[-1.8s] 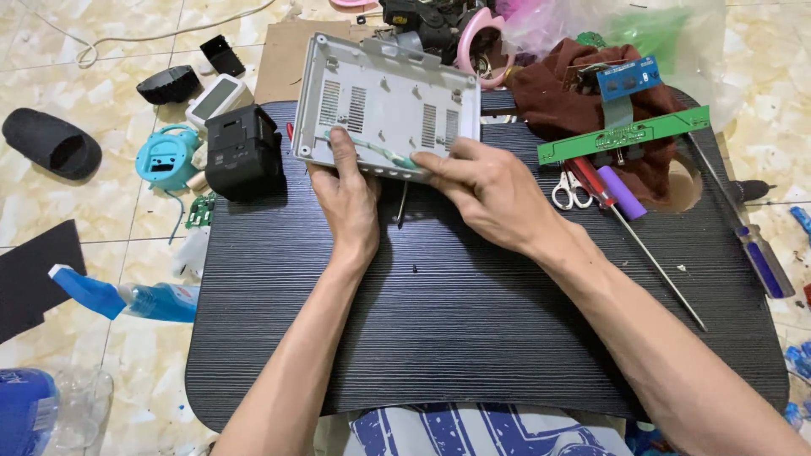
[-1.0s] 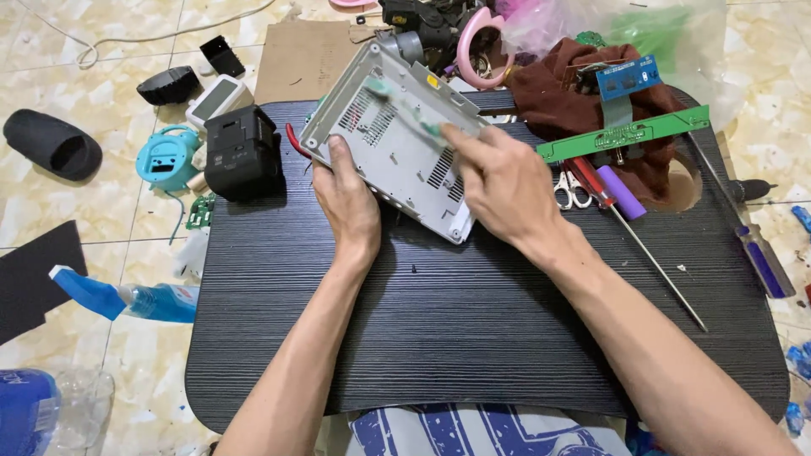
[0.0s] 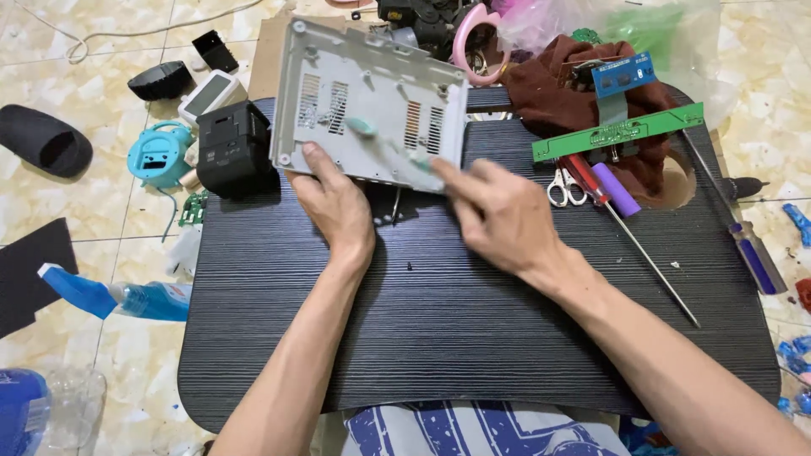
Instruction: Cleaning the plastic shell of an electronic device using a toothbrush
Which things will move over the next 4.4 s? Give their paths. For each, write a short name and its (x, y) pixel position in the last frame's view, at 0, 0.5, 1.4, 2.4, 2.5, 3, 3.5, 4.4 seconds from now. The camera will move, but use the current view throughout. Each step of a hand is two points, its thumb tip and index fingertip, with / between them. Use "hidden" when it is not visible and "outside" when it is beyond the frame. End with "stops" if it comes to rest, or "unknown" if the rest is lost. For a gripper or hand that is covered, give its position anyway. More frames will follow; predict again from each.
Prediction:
gray plastic device shell: (371, 108) (359, 102) (374, 108) (378, 118) (370, 126) (373, 127) (361, 120) (350, 109)
teal and white toothbrush: (423, 163) (416, 176) (439, 140) (451, 124) (463, 127) (452, 113) (450, 148) (469, 172)
left hand: (311, 150)/(307, 154) (307, 146)/(297, 149) (316, 143)/(317, 147) (319, 143)/(318, 144) (310, 149)/(315, 148) (307, 147)/(314, 150) (298, 142)/(302, 149) (294, 148)/(307, 162)
right hand: (457, 194)/(430, 171) (443, 207)/(424, 185) (461, 174)/(449, 149) (470, 156)/(458, 129) (479, 158)/(468, 131) (472, 145)/(458, 121) (467, 176)/(453, 153) (488, 199)/(477, 180)

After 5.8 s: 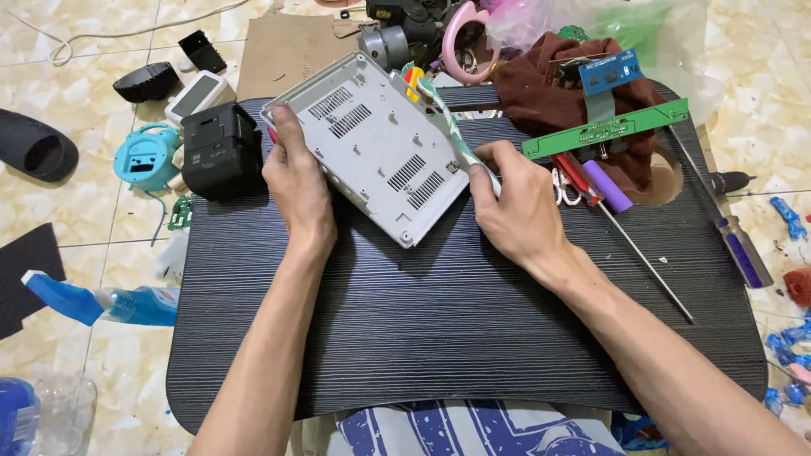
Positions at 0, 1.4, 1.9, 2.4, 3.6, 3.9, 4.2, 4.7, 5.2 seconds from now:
gray plastic device shell: (373, 147) (340, 116) (350, 113) (353, 114) (362, 115) (363, 115) (369, 118) (340, 111) (379, 106)
teal and white toothbrush: (466, 155) (468, 178) (442, 139) (447, 148) (485, 178) (501, 185) (510, 197) (559, 199) (549, 193)
left hand: (283, 121)/(322, 150) (311, 137)/(283, 133) (340, 136)/(287, 134) (326, 140)/(289, 123) (324, 138)/(289, 124) (332, 139)/(296, 123) (335, 140)/(302, 123) (307, 137)/(285, 140) (325, 123)/(327, 128)
right hand: (478, 167)/(474, 155) (481, 186)/(463, 173) (467, 180)/(439, 127) (467, 171)/(437, 138) (466, 174)/(443, 159) (480, 179)/(456, 163) (488, 193)/(462, 175) (492, 182)/(475, 164) (396, 185)/(392, 168)

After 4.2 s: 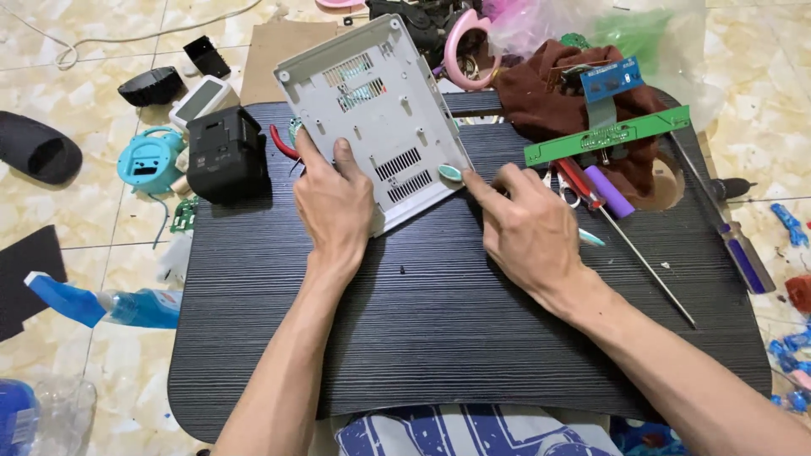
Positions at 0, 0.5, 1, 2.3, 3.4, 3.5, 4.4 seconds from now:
gray plastic device shell: (374, 123) (345, 116) (384, 112) (350, 104) stops
teal and white toothbrush: (513, 203) (562, 205) (551, 198) stops
left hand: (340, 145)/(307, 128) (312, 142)/(290, 144) (330, 128)/(332, 133) (349, 136)/(312, 125) (344, 138)/(307, 128) stops
right hand: (492, 198)/(466, 180) (495, 188)/(479, 170) (400, 190)/(397, 173) (428, 177)/(424, 173) (427, 182)/(420, 178) (423, 185)/(416, 181) (408, 201)/(407, 204)

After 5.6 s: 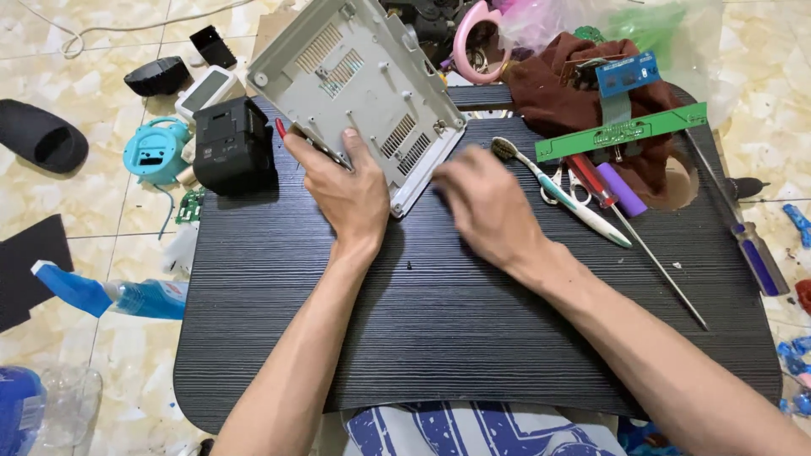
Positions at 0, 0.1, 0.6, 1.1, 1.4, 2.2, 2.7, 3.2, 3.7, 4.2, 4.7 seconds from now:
gray plastic device shell: (357, 99) (356, 99) (372, 114) (367, 121) (372, 125) (387, 128) stops
left hand: (351, 135)/(309, 123) (346, 141)/(307, 127) (364, 135)/(321, 121) (358, 113)/(332, 102) (352, 137)/(281, 118) (357, 143)/(271, 86) (356, 141)/(272, 82) (354, 145)/(284, 85) (351, 145)/(282, 86) (351, 146)/(269, 84) (351, 147)/(273, 89)
right hand: (443, 182)/(432, 180) (450, 174)/(443, 172) (427, 150)/(422, 143) (416, 157)/(409, 148) (418, 158)/(411, 151) (400, 166)/(391, 165) (409, 150)/(388, 152) (410, 150)/(395, 133) (408, 124)/(400, 111) (399, 122)/(389, 128) (409, 115)/(399, 115)

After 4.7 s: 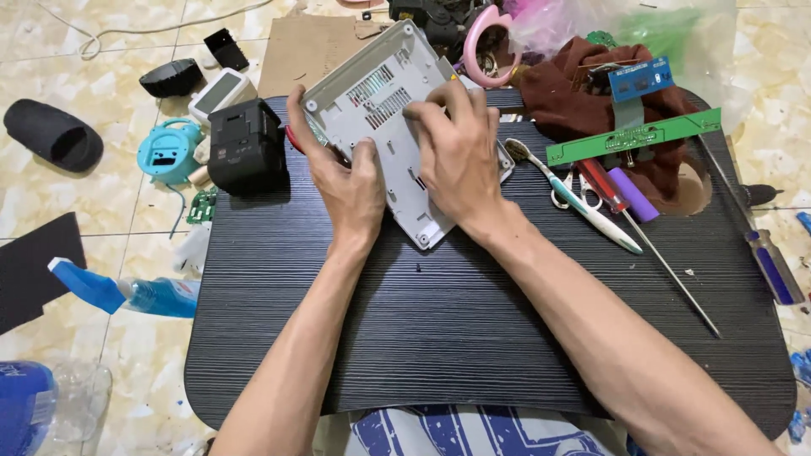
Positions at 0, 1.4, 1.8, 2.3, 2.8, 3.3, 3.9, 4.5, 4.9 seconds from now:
gray plastic device shell: (398, 132) (397, 130) (395, 131) (390, 119) (378, 96) (503, 65) (439, 101) (417, 119) (409, 106)
left hand: (362, 149)/(286, 91) (368, 148)/(294, 88) (363, 149)/(287, 90) (350, 139)/(263, 85) (341, 93)/(247, 89) (419, 137)/(407, 117) (398, 122)/(389, 114) (397, 117)/(400, 123) (406, 142)/(391, 118)
right hand: (420, 117)/(410, 117) (432, 125)/(422, 124) (423, 152)/(405, 156) (469, 184)/(450, 182) (435, 194)/(426, 158) (551, 113)/(546, 99) (523, 146)/(511, 145) (520, 123)/(504, 113) (503, 134)/(541, 90)

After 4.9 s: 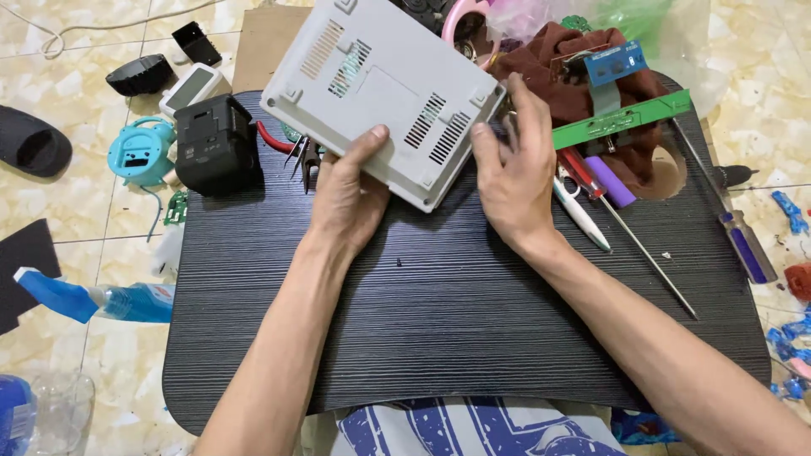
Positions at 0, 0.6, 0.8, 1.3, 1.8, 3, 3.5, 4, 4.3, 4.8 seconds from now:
gray plastic device shell: (383, 96) (416, 85) (417, 75) (409, 108) (413, 122) (414, 141) (425, 127) (421, 127) stops
red-handled pliers: (299, 149) (299, 149) (299, 149) (299, 149) (282, 143) (280, 151) stops
metal tweezers: (298, 152) (298, 152) (298, 152) (298, 152) (275, 133) (275, 140) stops
wide green circuit board: (301, 113) (301, 113) (301, 113) (301, 113) (272, 112) stops
left hand: (380, 133)/(366, 110) (436, 182)/(424, 152) (454, 192)/(439, 172) (434, 170)/(422, 123) (396, 168)/(382, 106) (370, 125)/(320, 95) (398, 117)/(329, 98) stops
right hand: (478, 123)/(515, 77) (504, 98)/(527, 62) (505, 93)/(529, 63) (495, 109)/(523, 68) (501, 116)/(518, 68) (471, 127)/(471, 106) (453, 149)/(451, 141) (451, 142)/(445, 135) (458, 138)/(455, 135) (449, 134)/(449, 136)

